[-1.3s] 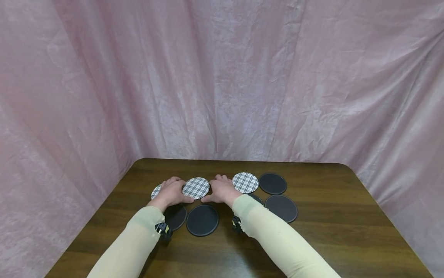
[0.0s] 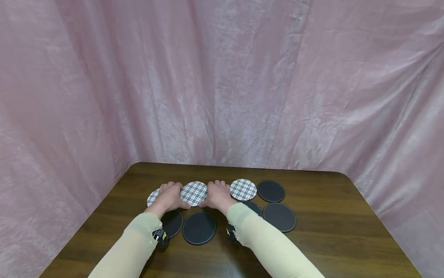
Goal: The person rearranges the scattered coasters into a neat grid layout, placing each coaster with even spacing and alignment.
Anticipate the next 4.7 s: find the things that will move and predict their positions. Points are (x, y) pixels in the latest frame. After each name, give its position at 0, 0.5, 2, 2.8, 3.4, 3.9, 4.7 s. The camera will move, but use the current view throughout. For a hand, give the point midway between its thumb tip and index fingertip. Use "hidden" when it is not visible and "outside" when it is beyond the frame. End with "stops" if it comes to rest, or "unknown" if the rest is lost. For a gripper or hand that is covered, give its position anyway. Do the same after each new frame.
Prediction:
white plaid coaster: (194, 194) (198, 191) (212, 189) (216, 187) stops
left hand: (185, 197) (187, 194) (203, 190) (206, 188) (208, 187) (206, 186) (194, 199)
right hand: (202, 197) (205, 195) (221, 192) (223, 190) (224, 189) (223, 189) (220, 201)

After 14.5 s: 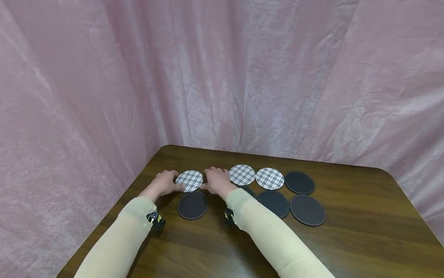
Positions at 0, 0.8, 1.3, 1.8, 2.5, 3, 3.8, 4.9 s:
white plaid coaster: (189, 181) (190, 181) (190, 179) (192, 178) (203, 175) (207, 175) (213, 174) (216, 172)
left hand: (179, 181) (180, 183) (180, 182) (183, 181) (194, 177) (199, 178) (204, 176) (208, 174)
right hand: (200, 178) (199, 181) (199, 179) (200, 178) (210, 176) (214, 176) (220, 177) (222, 178)

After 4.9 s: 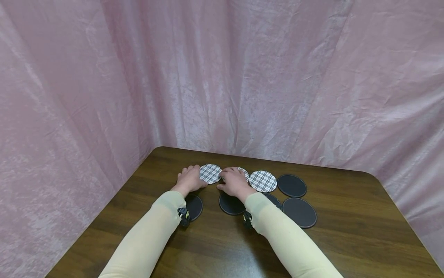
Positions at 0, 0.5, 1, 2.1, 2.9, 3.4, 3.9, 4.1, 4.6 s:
left hand: (202, 176) (199, 176) (189, 182) (178, 208) (178, 210) (178, 211) (178, 211) (178, 211) (180, 206)
right hand: (216, 180) (215, 179) (209, 186) (196, 208) (195, 210) (195, 209) (195, 208) (194, 208) (198, 204)

